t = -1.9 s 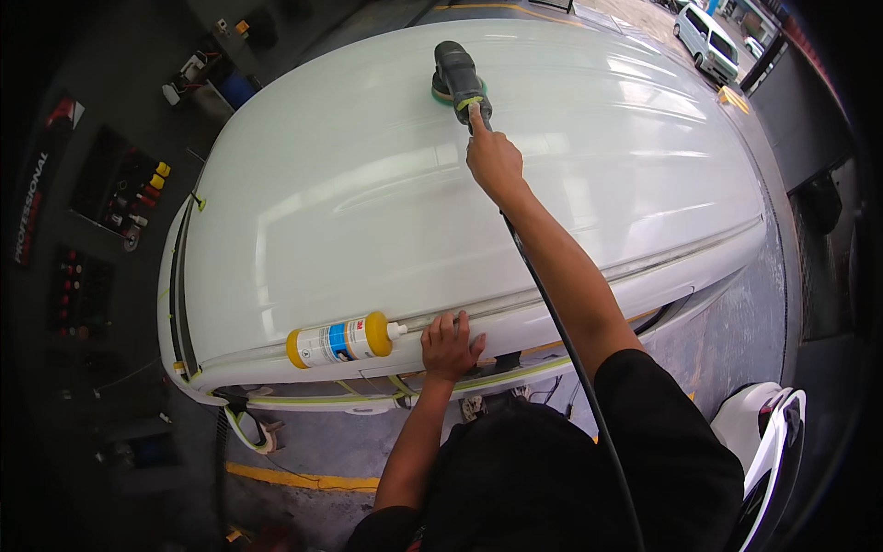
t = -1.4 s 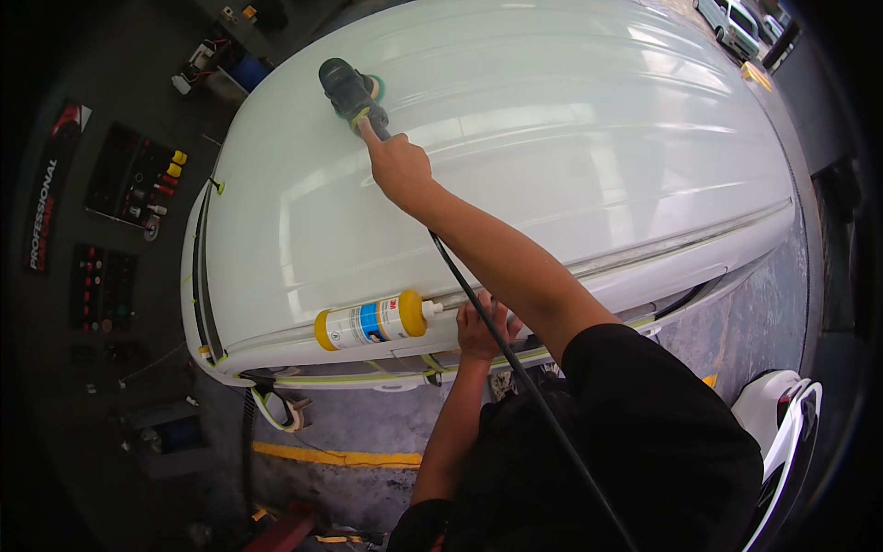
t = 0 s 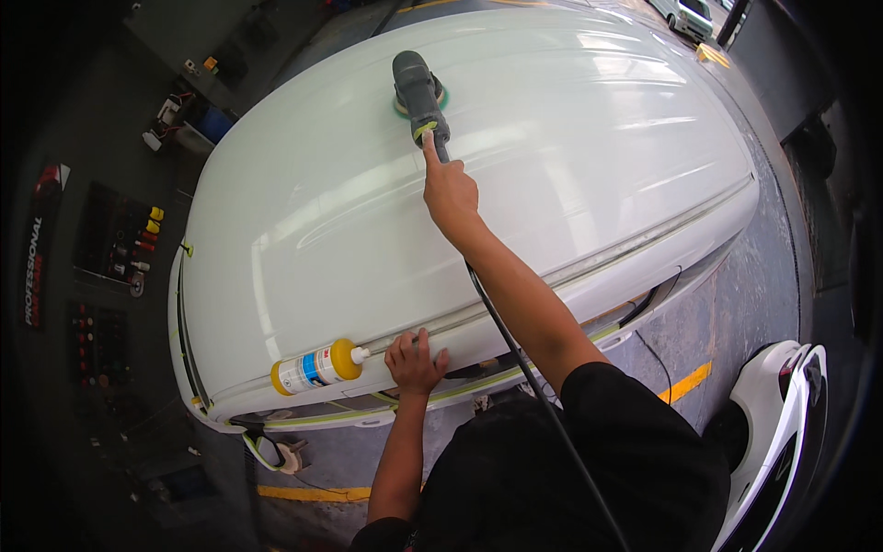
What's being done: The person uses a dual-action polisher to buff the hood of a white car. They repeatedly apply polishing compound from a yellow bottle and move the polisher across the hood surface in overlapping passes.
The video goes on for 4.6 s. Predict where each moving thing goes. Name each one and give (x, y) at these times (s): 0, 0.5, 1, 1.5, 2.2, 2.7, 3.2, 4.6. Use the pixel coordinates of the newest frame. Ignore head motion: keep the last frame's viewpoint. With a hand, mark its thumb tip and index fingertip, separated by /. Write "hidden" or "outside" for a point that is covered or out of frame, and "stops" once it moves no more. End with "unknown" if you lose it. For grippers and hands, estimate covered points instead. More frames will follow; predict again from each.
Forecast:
black polisher with green pad: (419, 99) (308, 159) (310, 196) (426, 151) (390, 167) (567, 120) (515, 145) (532, 127)
right hand: (438, 182)/(432, 136) (353, 227)/(330, 190) (384, 248)/(357, 216) (485, 238)/(476, 193) (461, 238)/(440, 197) (597, 213)/(607, 167) (550, 247)/(557, 202) (605, 208)/(588, 162)

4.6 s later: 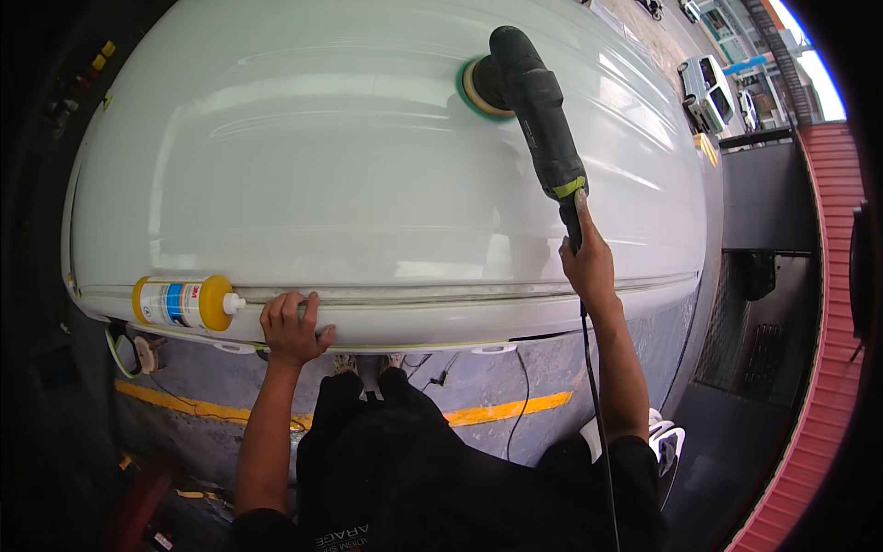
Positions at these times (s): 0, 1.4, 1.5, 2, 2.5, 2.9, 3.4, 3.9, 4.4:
black polisher with green pad: (544, 121) (361, 111) (398, 99) (298, 126) (321, 144) (440, 146) (537, 162) (471, 150) (424, 143)
left hand: (332, 323)/(313, 295) (352, 314)/(331, 288) (351, 313)/(330, 288) (290, 106)/(248, 90) (352, 112)/(304, 52) (473, 128)/(441, 57) (566, 154)/(551, 84) (501, 131)/(470, 58) (456, 120)/(416, 57)
right hand: (568, 240)/(582, 191) (469, 226)/(452, 156) (472, 234)/(477, 161) (316, 260)/(335, 187) (287, 266)/(334, 216) (370, 254)/(427, 216) (467, 238)/(519, 216) (406, 251)/(460, 216) (377, 262)/(417, 216)

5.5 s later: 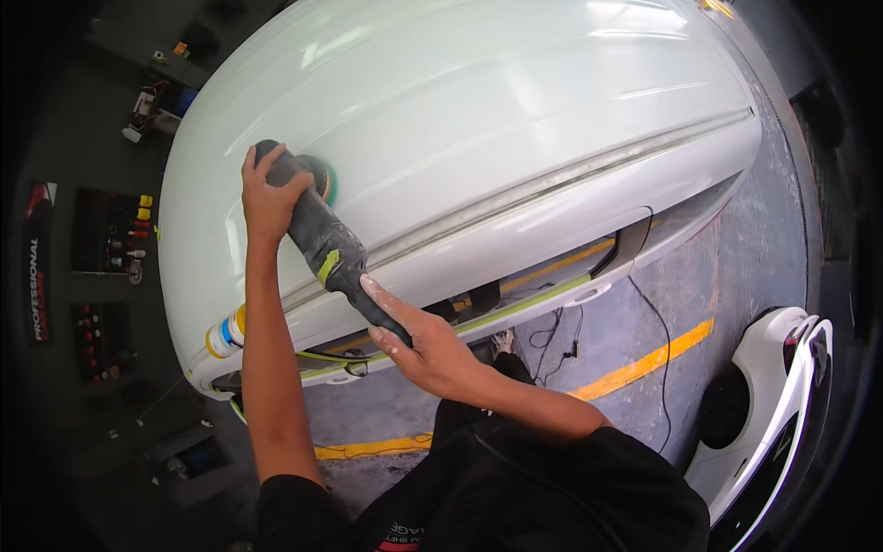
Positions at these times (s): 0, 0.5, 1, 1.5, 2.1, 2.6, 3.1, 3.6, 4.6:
black polisher with green pad: (312, 224) (542, 124) (482, 156) (356, 230) (518, 158) (565, 129) (543, 138) (426, 197) (622, 172)
left hand: (306, 171)/(283, 142) (548, 81)/(520, 43) (491, 102)/(466, 60) (350, 176)/(331, 131) (530, 109)/(532, 61) (578, 88)/(585, 44) (557, 96)/(559, 49) (429, 141)/(417, 90) (641, 129)/(628, 80)
right hand: (377, 333)/(372, 272) (588, 252)/(593, 205) (520, 282)/(534, 227) (397, 350)/(409, 289) (495, 283)/(534, 233) (538, 244)/(577, 203) (516, 264)/(551, 218) (445, 326)/(466, 267) (621, 281)/(644, 241)

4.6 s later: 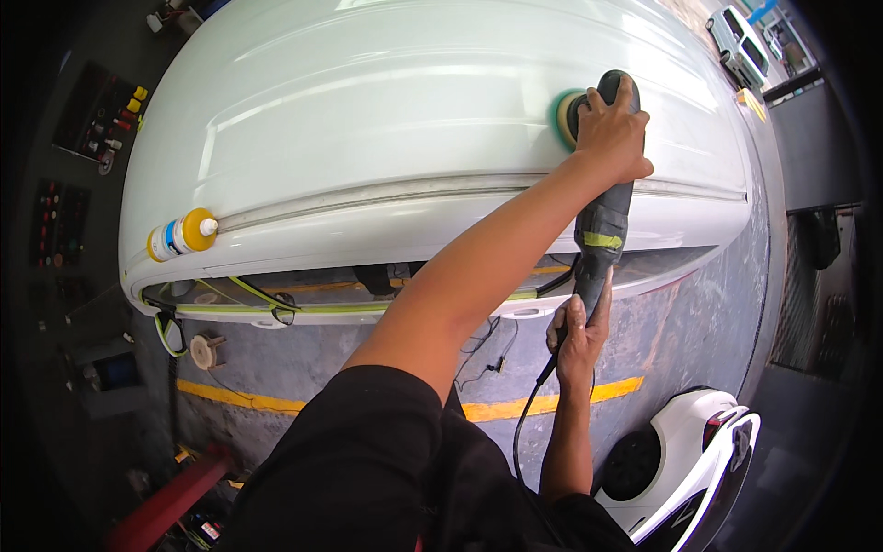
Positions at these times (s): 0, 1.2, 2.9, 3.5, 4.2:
black polisher with green pad: (604, 196) (594, 194) (312, 144) (293, 149) (162, 278)
left hand: (636, 164)/(640, 117) (326, 214)/(310, 184) (291, 226)/(292, 203) (299, 166)/(320, 144) (149, 287)/(173, 252)
right hand: (572, 297)/(605, 268) (581, 318)/(593, 312) (316, 263)/(340, 262) (284, 270)/(313, 254) (225, 332)/(241, 312)

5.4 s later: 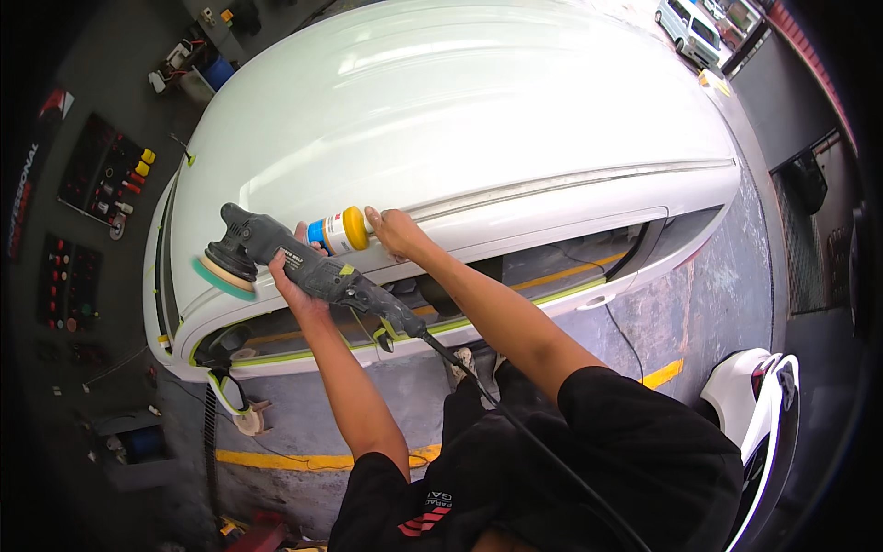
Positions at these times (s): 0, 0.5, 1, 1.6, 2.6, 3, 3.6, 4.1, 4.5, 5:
black polisher with green pad: (297, 262) (294, 261) (295, 268) (319, 230) (360, 190) (355, 192) (353, 193) (352, 163) (342, 121) (347, 119)
yellow and white polishing compound bottle: (333, 235) (335, 235) (321, 241) (502, 89) (601, 90) (650, 100) (660, 116) (660, 134) (667, 148) (668, 145)
left hand: (277, 251)/(296, 225) (278, 251)/(289, 229) (275, 256)/(288, 236) (299, 223)/(324, 206) (348, 178)/(355, 172) (343, 182)/(359, 176) (342, 187)/(355, 180) (331, 152)/(354, 136) (319, 103)/(349, 86) (325, 101)/(358, 97)
right hand: (369, 207)/(385, 237) (372, 211)/(379, 234) (341, 253)/(316, 216) (486, 101)/(507, 85) (587, 78)/(614, 89) (641, 85)/(658, 99) (677, 108)/(664, 104) (682, 131)/(665, 118) (688, 144)/(670, 129) (685, 136)/(673, 132)

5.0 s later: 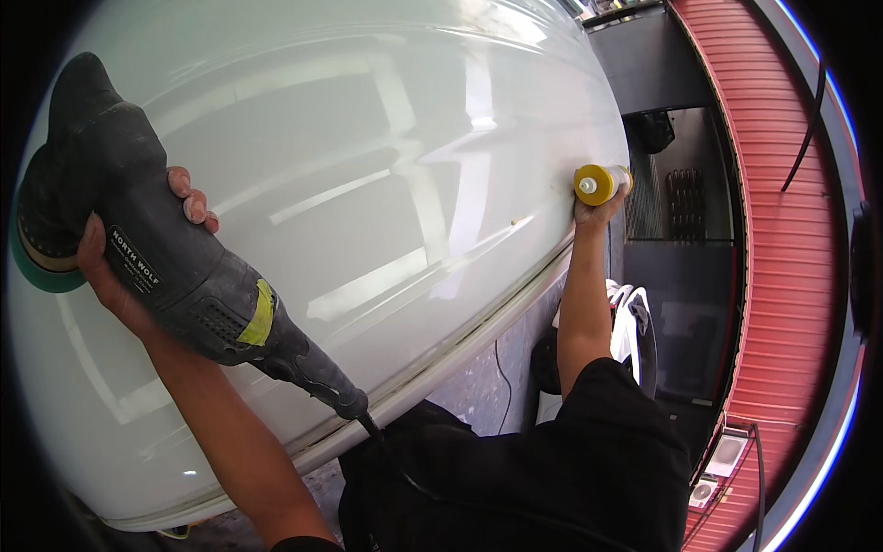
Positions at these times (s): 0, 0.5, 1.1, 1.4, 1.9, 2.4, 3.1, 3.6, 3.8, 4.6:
black polisher with green pad: (152, 246) (153, 239) (149, 239) (151, 237) (161, 237) (165, 208) (175, 211) (178, 211) (177, 209) (137, 291)
yellow and white polishing compound bottle: (602, 184) (581, 95) (582, 96) (601, 119) (577, 75) (546, 35) outside (569, 32) (552, 25) (271, 30)
left hand: (92, 220)/(161, 159) (103, 217)/(165, 170) (99, 220)/(159, 170) (102, 220)/(161, 170) (112, 212)/(168, 173) (150, 198)/(188, 177) (158, 193)/(203, 186) (159, 195)/(201, 187) (154, 193)/(199, 185) (83, 299)/(122, 230)
right hand: (625, 182)/(608, 166) (582, 80)/(586, 83) (577, 79)/(593, 100) (616, 105)/(603, 121) (593, 60)/(581, 71) (560, 16)/(550, 27) outside (567, 6)/(572, 39) (580, 12)/(549, 12) (337, 42)/outside

